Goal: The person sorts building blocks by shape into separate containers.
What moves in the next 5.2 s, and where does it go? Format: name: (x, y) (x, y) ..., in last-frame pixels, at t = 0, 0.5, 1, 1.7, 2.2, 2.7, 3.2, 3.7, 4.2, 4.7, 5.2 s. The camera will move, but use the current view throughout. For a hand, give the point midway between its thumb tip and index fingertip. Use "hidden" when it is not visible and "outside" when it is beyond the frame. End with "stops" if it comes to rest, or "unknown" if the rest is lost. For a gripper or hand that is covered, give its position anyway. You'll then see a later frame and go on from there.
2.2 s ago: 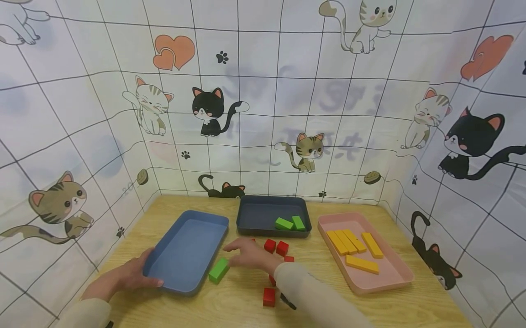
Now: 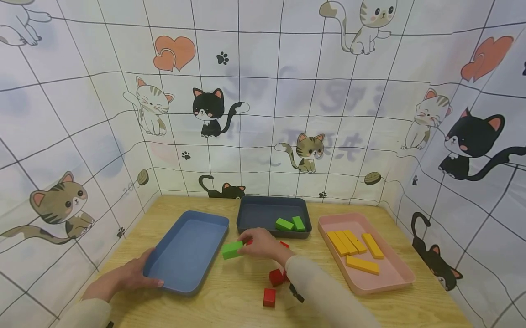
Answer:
green rectangular block: (233, 250) (249, 230) (266, 219) (268, 217) (269, 225) stops
right hand: (240, 248) (256, 230) (273, 220) (276, 217) (273, 219) (278, 219) (290, 218) (307, 223) (316, 225) stops

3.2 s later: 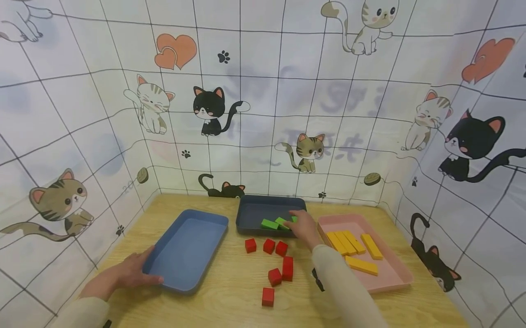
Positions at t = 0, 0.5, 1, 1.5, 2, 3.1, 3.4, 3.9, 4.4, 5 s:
left hand: (159, 262) (163, 258) (188, 246) (228, 240) (251, 248) (257, 244) (257, 242) (253, 242) (252, 244) (253, 247)
right hand: (290, 218) (307, 223) (316, 225) (315, 226) stops

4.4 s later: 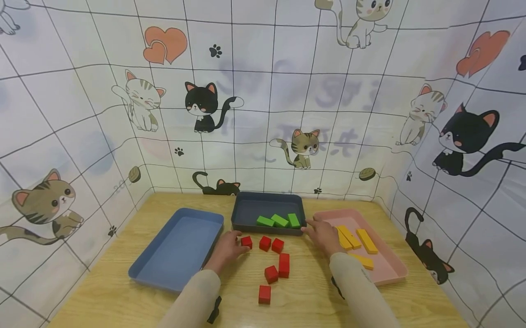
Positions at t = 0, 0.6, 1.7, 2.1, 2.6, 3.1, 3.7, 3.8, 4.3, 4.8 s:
red cube: (247, 242) (247, 243) (250, 235) (248, 227) (239, 215) (220, 204) (193, 206) (191, 210) (182, 220) (180, 226)
left hand: (248, 242) (249, 244) (253, 238) (250, 230) (242, 217) (223, 207) (195, 210) (192, 213) (182, 224) (181, 231)

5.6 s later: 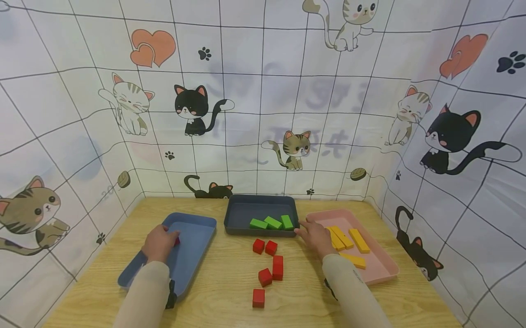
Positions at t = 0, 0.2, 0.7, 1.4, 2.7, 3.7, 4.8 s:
left hand: (174, 233) (175, 232) (186, 224) (209, 215) (247, 226) (260, 240) (260, 246)

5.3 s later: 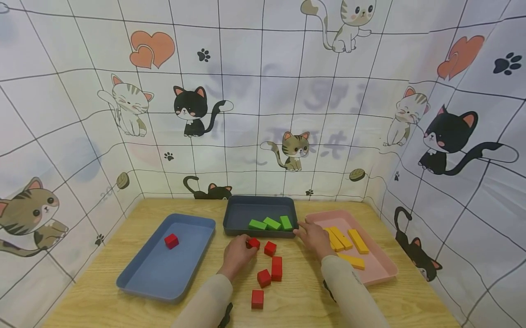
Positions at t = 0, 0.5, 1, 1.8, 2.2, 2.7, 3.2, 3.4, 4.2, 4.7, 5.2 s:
red cube: (254, 243) (251, 241) (249, 233) (234, 215) (222, 210) (205, 211) (192, 217) (191, 219) hidden hidden hidden
left hand: (256, 246) (254, 243) (251, 235) (235, 217) (224, 212) (206, 212) (194, 219) (193, 221) (191, 228) (196, 222) (205, 219)

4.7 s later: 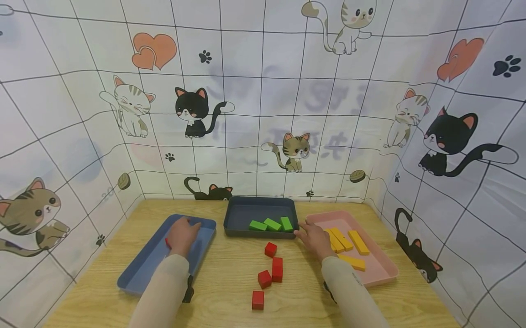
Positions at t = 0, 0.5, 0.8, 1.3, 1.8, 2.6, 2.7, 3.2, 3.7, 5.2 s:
left hand: (197, 223) (206, 219) (215, 218) (231, 219) (241, 224) (256, 235) (258, 236) (266, 241) (274, 245) (269, 249)

